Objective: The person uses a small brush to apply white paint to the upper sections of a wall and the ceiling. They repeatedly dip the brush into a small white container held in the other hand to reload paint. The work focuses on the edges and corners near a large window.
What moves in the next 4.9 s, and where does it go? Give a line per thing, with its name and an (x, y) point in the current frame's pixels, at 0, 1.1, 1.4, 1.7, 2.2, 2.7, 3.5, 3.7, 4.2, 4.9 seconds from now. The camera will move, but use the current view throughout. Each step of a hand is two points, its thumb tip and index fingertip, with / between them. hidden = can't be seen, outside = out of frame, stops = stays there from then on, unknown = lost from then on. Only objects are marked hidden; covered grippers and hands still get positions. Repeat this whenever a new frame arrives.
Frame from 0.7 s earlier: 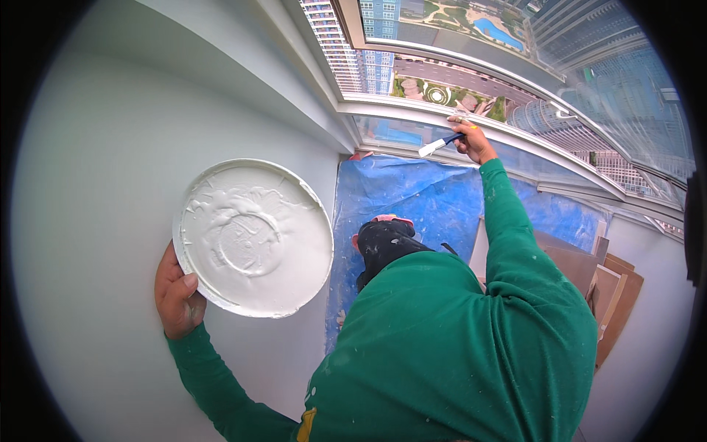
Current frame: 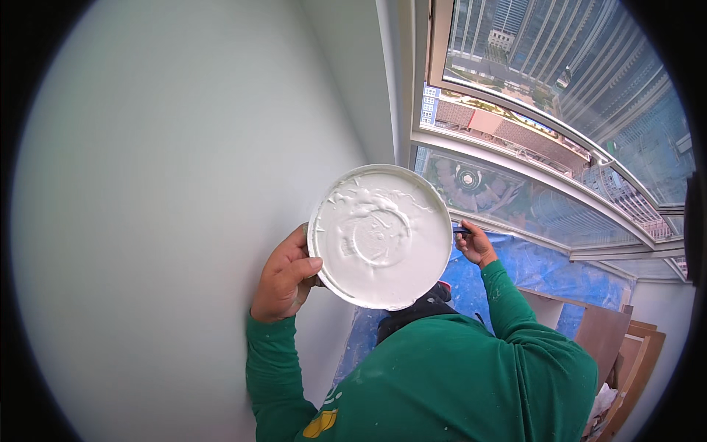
round white paint lid: (380, 236) (386, 179) (375, 143) (388, 133) (388, 138) (394, 124) (383, 87) (362, 72) (303, 102) (295, 84)
small paintbrush with blue and yellow handle: (460, 231) (523, 233) (572, 188) (557, 177) (485, 164) (561, 169) (619, 114) hidden hidden hidden
left hand: (312, 254)/(325, 216) (313, 167)/(342, 148) (295, 148)/(320, 126) (318, 153)/(334, 127) (320, 157)/(337, 133) (305, 147)/(337, 131) (281, 128)/(325, 103) (208, 138)/(285, 92) (167, 191)/(235, 127) (168, 181)/(229, 127)
right hand: (465, 217)/(460, 224) (539, 241)/(532, 236) (593, 202)/(584, 189) (570, 200)/(569, 176) (503, 183)/(497, 162) (590, 203)/(587, 176) (652, 143)/(630, 113) unknown

